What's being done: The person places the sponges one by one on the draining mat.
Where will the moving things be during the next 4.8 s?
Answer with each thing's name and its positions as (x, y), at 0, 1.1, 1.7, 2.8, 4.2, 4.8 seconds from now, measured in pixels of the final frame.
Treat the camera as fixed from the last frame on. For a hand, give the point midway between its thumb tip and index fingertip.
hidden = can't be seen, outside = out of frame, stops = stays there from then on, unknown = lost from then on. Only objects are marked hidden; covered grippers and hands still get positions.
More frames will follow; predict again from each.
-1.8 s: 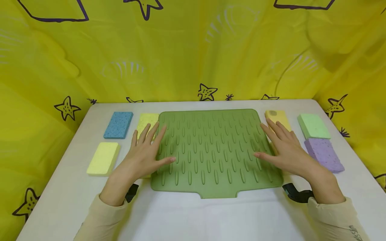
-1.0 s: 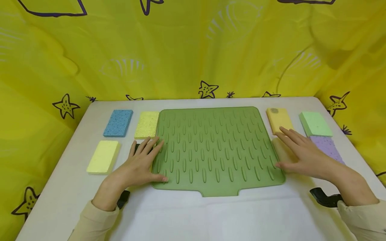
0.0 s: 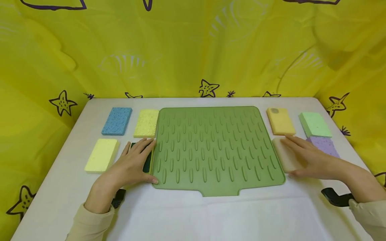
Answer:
beige sponge: (289, 155) (288, 154) (287, 153) (257, 151) (223, 158) (207, 160)
right hand: (289, 155) (285, 155) (286, 153) (252, 151) (219, 158) (202, 160)

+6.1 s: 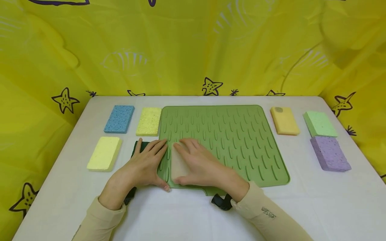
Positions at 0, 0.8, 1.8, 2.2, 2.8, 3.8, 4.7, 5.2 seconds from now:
right hand: (177, 161) (174, 162) (189, 155) (206, 150) (229, 144) (272, 140) (315, 140) (328, 146)

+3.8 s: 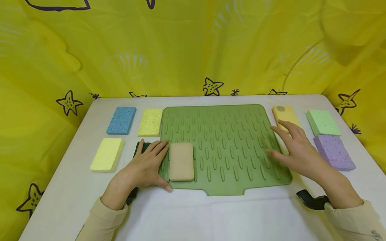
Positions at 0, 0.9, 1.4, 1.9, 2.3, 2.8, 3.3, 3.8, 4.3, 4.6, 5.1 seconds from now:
purple sponge: (334, 153) (334, 153) (334, 153) (332, 152) (332, 154) (331, 154) (330, 151) (321, 149) (306, 148) (295, 147) (279, 150)
right hand: (273, 140) (318, 139) (332, 145) (331, 146) (330, 146) (329, 144) (328, 143) (317, 140) (303, 138) (293, 138) (274, 139)

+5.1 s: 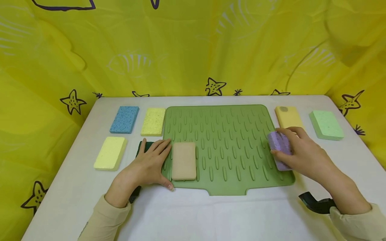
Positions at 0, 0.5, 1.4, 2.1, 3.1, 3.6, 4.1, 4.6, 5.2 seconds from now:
purple sponge: (282, 151) (265, 153) (235, 158) (221, 160) (214, 161) stops
right hand: (277, 139) (259, 142) (228, 149) (213, 150) (210, 159) (209, 162) (210, 162) (218, 156) (247, 140)

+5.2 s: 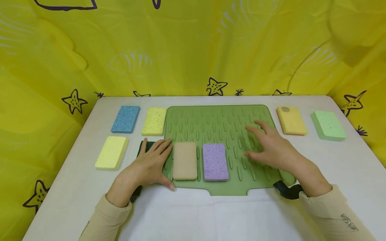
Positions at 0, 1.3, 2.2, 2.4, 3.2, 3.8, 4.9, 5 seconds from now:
right hand: (249, 140) (286, 122) (286, 120) (287, 120) (286, 120) (288, 119) (286, 122) (285, 123)

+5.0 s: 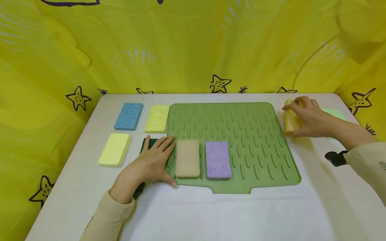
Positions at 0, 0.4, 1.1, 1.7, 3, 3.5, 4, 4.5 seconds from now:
orange-yellow sponge with a gray spot: (296, 118) (294, 119) (285, 124) (272, 135) (255, 152) (250, 155) (248, 158) (248, 159)
right hand: (290, 121) (289, 123) (279, 125) (268, 135) (250, 153) (245, 156) (242, 159) (242, 159)

